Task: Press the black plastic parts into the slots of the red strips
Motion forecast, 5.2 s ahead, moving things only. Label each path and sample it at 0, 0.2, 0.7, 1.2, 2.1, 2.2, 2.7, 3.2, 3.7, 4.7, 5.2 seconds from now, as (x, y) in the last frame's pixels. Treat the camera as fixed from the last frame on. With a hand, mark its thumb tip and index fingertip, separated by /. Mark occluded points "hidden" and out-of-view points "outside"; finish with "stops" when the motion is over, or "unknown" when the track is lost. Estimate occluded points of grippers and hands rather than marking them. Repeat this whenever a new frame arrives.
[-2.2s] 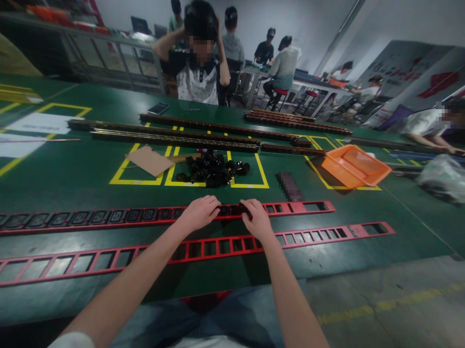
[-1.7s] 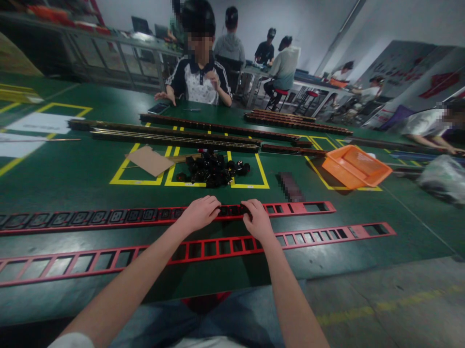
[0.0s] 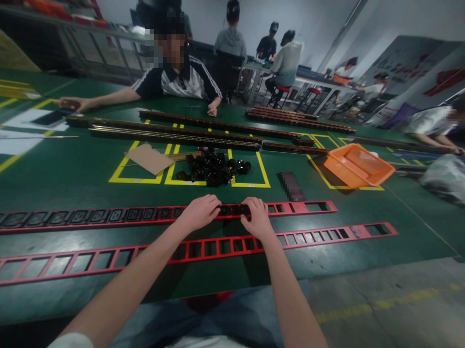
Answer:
red slotted strip with black inserts: (185, 214) (185, 214) (185, 214) (188, 216) (164, 214) (153, 215) (131, 215) stops
left hand: (220, 208)/(221, 208) (220, 208)/(221, 208) (223, 217)/(223, 206) (221, 222)/(218, 210) (199, 220)/(195, 207) (190, 222)/(188, 209) (172, 221)/(173, 208) (195, 213)/(196, 208) stops
right hand: (245, 215)/(241, 205) (244, 213)/(241, 205) (243, 213)/(240, 205) (241, 218)/(239, 202) (220, 218)/(221, 200) (212, 220)/(213, 202) (197, 219)/(199, 203) (202, 216)/(202, 207) (202, 219)/(202, 206) (210, 188)/(208, 181) (210, 189)/(210, 185)

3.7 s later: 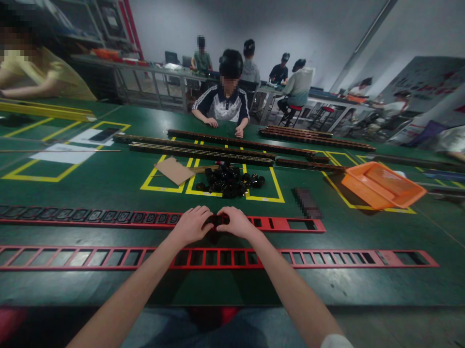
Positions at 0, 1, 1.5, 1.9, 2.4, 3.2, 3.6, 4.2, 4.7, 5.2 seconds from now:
black plastic part: hidden (227, 197) (229, 198) (233, 195) (236, 197) (238, 203) (233, 209) (235, 214) (230, 220) (229, 222)
right hand: (217, 229)/(217, 217) (225, 201)/(223, 194) (225, 201)/(225, 198) (230, 198)/(232, 191) (232, 204)/(232, 192) (227, 208)/(232, 194) (225, 213)/(225, 206) (232, 219)/(229, 205) (227, 225)/(224, 214) (226, 225)/(222, 214)

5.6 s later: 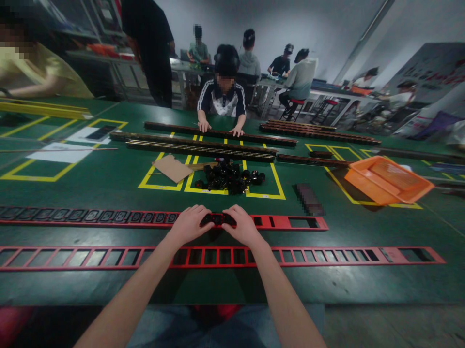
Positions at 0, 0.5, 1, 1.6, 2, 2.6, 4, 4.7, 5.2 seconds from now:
black plastic part: hidden hidden hidden hidden hidden hidden hidden (203, 192) (211, 201)
left hand: (212, 223)/(211, 216) (212, 223)/(211, 215) (213, 223)/(210, 216) (213, 222)/(211, 215) (213, 222)/(211, 216) (213, 222)/(211, 216) (206, 205)/(207, 201) (201, 195)/(207, 189) (214, 207)/(215, 195)
right hand: (223, 225)/(221, 213) (224, 224)/(222, 213) (226, 221)/(222, 213) (226, 222)/(225, 216) (227, 222)/(225, 216) (234, 218)/(230, 216) (226, 224)/(226, 217) stops

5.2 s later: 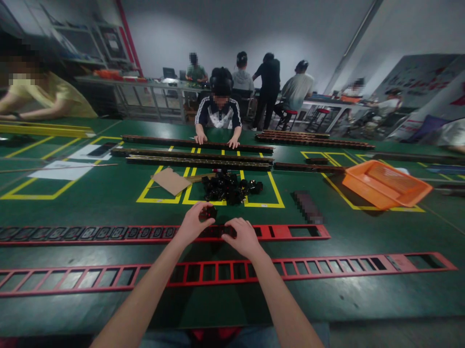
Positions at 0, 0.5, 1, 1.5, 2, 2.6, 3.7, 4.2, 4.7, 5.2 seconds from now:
black plastic part: (209, 213) (220, 226) (224, 225) (236, 227) (242, 227) (240, 229) stops
left hand: (212, 218)/(212, 207) (213, 230)/(221, 221) (216, 232)/(223, 219) (222, 237)/(224, 228) stops
right hand: (224, 236)/(225, 228) (226, 235)/(222, 217) (227, 232)/(224, 218) (233, 232)/(232, 220) (241, 233)/(237, 220) (242, 237)/(235, 227) (239, 236)/(233, 225) (238, 237)/(233, 226) stops

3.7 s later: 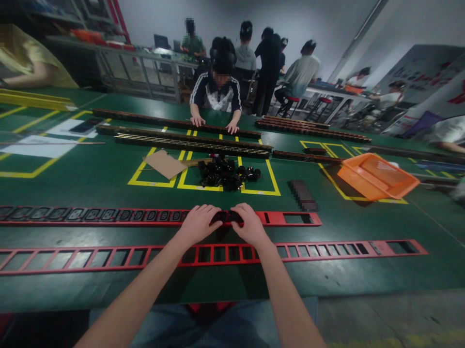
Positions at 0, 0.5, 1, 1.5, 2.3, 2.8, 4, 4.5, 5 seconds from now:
red slotted strip with black inserts: (148, 217) (148, 217) (148, 217) (148, 217) (148, 217) (146, 218) (145, 218) (139, 217) (132, 216)

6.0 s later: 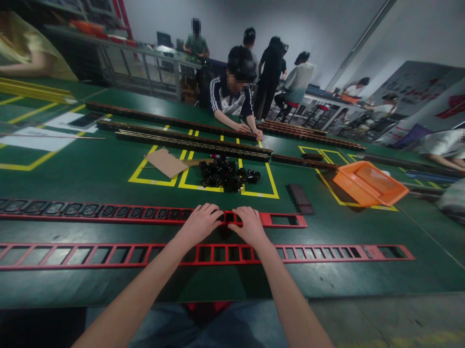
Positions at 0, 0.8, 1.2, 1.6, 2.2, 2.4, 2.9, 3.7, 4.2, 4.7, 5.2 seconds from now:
black plastic part: hidden (241, 196) (240, 207) (240, 210) (237, 213) (236, 213) (235, 214) stops
right hand: (230, 224)/(232, 212) (237, 198)/(237, 192) (237, 210)/(236, 199) (238, 209)/(235, 204) (232, 215)/(233, 207) (231, 217)/(232, 207) (232, 219)/(230, 207) (231, 221)/(228, 211) stops

